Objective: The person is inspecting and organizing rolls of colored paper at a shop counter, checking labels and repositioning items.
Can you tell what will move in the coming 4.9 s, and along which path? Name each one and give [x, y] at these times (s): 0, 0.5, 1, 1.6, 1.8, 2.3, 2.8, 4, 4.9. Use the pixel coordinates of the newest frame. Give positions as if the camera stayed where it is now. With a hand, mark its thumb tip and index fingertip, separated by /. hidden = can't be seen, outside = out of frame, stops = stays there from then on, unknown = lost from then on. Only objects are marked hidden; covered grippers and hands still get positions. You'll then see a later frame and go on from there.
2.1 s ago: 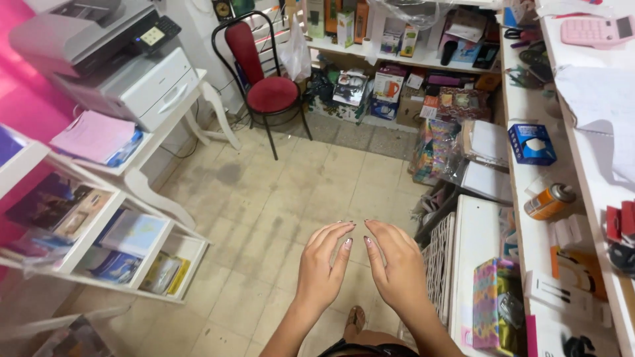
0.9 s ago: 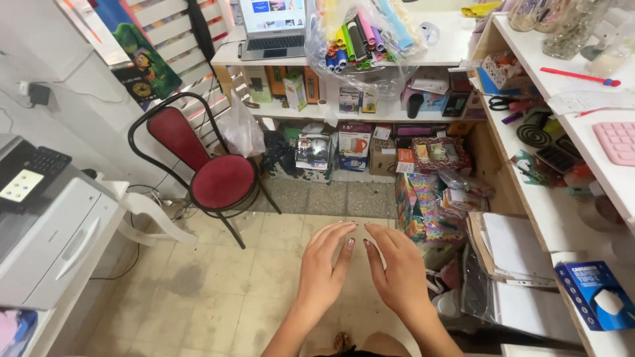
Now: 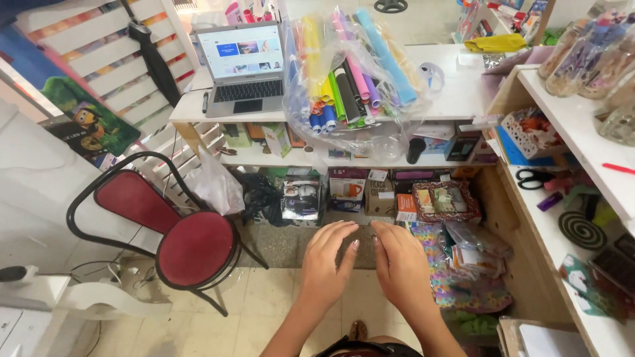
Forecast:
black paper roll with white band: [339, 71] [339, 71] [339, 71] [339, 71] [339, 71] [340, 72] [341, 79] [345, 82] [357, 93]
left hand: [354, 242]/[358, 227] [367, 162]/[369, 154] [365, 96]/[368, 88] [360, 72]/[358, 68] [356, 65]/[355, 63] [352, 71]/[344, 66] [348, 82]/[340, 73] [350, 77]/[343, 71] [353, 89]/[354, 86]
right hand: [377, 241]/[372, 225] [381, 167]/[379, 156] [378, 101]/[378, 94] [367, 71]/[365, 66] [363, 68]/[360, 63] [354, 72]/[350, 69] [350, 78]/[346, 75] [359, 87]/[347, 77] [364, 100]/[359, 85]

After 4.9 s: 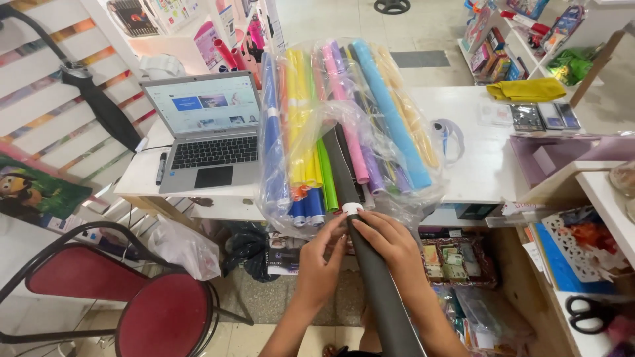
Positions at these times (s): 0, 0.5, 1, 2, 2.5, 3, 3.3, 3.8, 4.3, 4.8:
black paper roll with white band: [352, 208] [353, 220] [357, 238] outside outside outside [440, 328] [402, 252] [387, 236] [405, 207]
left hand: [347, 236]/[348, 214] [353, 241]/[355, 209] [351, 262]/[364, 236] outside outside outside outside/[459, 339] [415, 287]/[401, 255] [397, 259]/[388, 225] [414, 215]/[402, 195]
right hand: [363, 242]/[355, 222] [356, 258]/[354, 237] [366, 283]/[360, 264] outside outside outside outside/[462, 351] [395, 296]/[403, 259] [379, 273]/[379, 228] [402, 233]/[403, 198]

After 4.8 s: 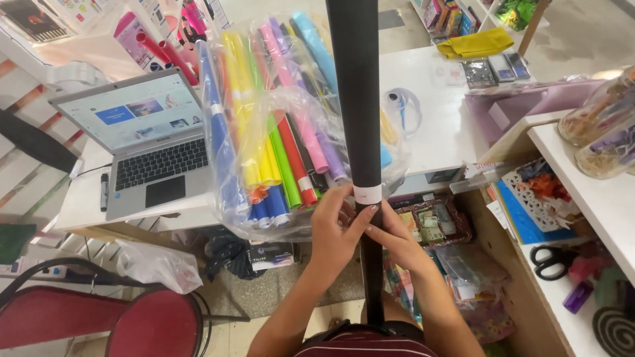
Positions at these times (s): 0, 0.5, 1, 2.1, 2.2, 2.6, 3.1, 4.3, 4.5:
black paper roll with white band: [367, 193] [396, 121] [405, 89] [361, 78] [356, 78] [345, 94] [347, 90] [349, 97] [349, 97]
left hand: [374, 205]/[359, 185] [401, 130]/[387, 112] [415, 94]/[398, 86] [367, 106]/[355, 91] [362, 107]/[353, 97] [357, 116]/[344, 115] [363, 112]/[347, 102] [405, 121]/[408, 106] [409, 128]/[411, 116]
right hand: [366, 223]/[362, 186] [391, 158]/[390, 116] [400, 127]/[399, 115] [361, 105]/[362, 93] [361, 106]/[360, 92] [351, 126]/[355, 107] [343, 121]/[347, 100] [407, 116]/[403, 103] [421, 118]/[416, 110]

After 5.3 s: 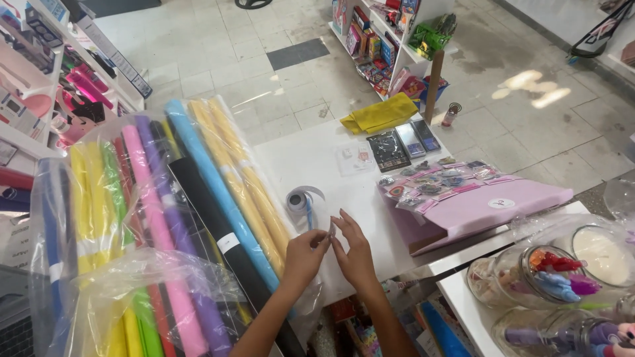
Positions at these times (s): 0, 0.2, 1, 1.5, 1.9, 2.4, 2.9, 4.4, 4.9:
black paper roll with white band: [228, 242] [228, 242] [228, 242] [228, 242] [228, 242] [228, 242] [228, 242] [217, 236] [205, 244]
roll of white price labels: [305, 203] [301, 205] [303, 208] [299, 211] [299, 212] [301, 211] [296, 214] stops
small white price sticker: hidden hidden hidden hidden hidden [318, 241] [290, 235] hidden [227, 237]
left hand: [330, 238]/[330, 236] [329, 234]/[330, 226] [320, 228]/[319, 217] [317, 231]/[310, 219] [316, 236]/[305, 222] [315, 236]/[307, 224] [288, 244]/[284, 229] [219, 273]/[213, 247] [202, 281]/[209, 253]
right hand: [334, 237]/[331, 216] [330, 235]/[330, 215] [334, 238]/[340, 218] [326, 242]/[322, 231] [323, 239]/[319, 236] [322, 240]/[317, 244] [294, 244]/[291, 232] [236, 277]/[260, 218] [229, 253]/[226, 235]

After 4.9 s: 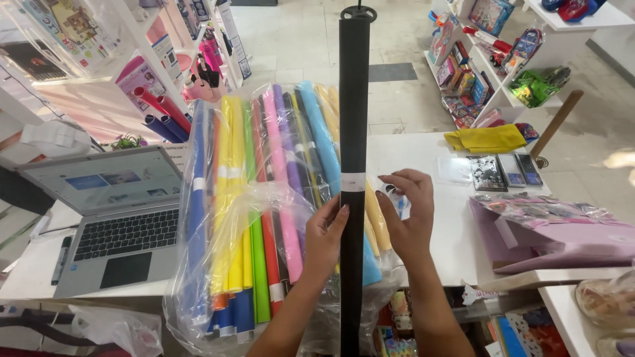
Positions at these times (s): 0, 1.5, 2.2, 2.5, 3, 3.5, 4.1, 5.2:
black paper roll with white band: [352, 182] [361, 186] [367, 189] [372, 191] [372, 194] [372, 197] [390, 199] [394, 223]
small white price sticker: [381, 178] [361, 186] [367, 191] [372, 193] [372, 196] [370, 197] [389, 201] [393, 224]
left hand: [348, 207]/[348, 192] [359, 212]/[353, 195] [367, 194]/[367, 197] [363, 193]/[375, 206] [368, 196]/[376, 201] [367, 222]/[369, 213] [382, 257]/[378, 234] [388, 259]/[389, 247]
right hand: [377, 192]/[381, 177] [366, 185]/[361, 186] [370, 192]/[387, 169] [383, 191]/[394, 174] [381, 194]/[390, 178] [375, 218]/[383, 200] [396, 236]/[395, 210] [401, 258]/[405, 232]

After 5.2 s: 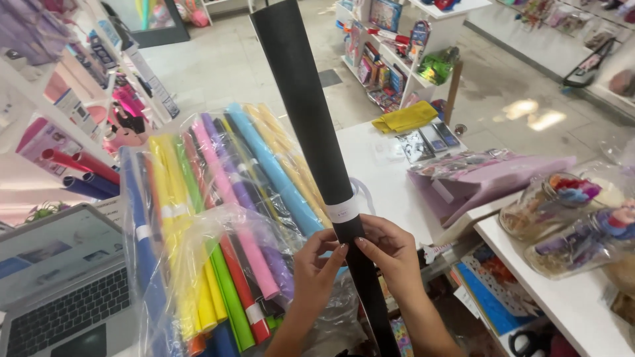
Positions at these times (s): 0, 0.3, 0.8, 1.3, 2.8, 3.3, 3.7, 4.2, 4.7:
black paper roll with white band: [342, 210] [368, 239] [464, 329] outside hidden hidden hidden hidden hidden
small white price sticker: [342, 212] [367, 243] [462, 332] outside hidden hidden hidden hidden hidden
left hand: [346, 245]/[346, 234] [362, 274]/[366, 259] outside/[448, 347] outside unknown
right hand: [357, 240]/[354, 216] [375, 274]/[378, 247] outside/[471, 345] outside unknown

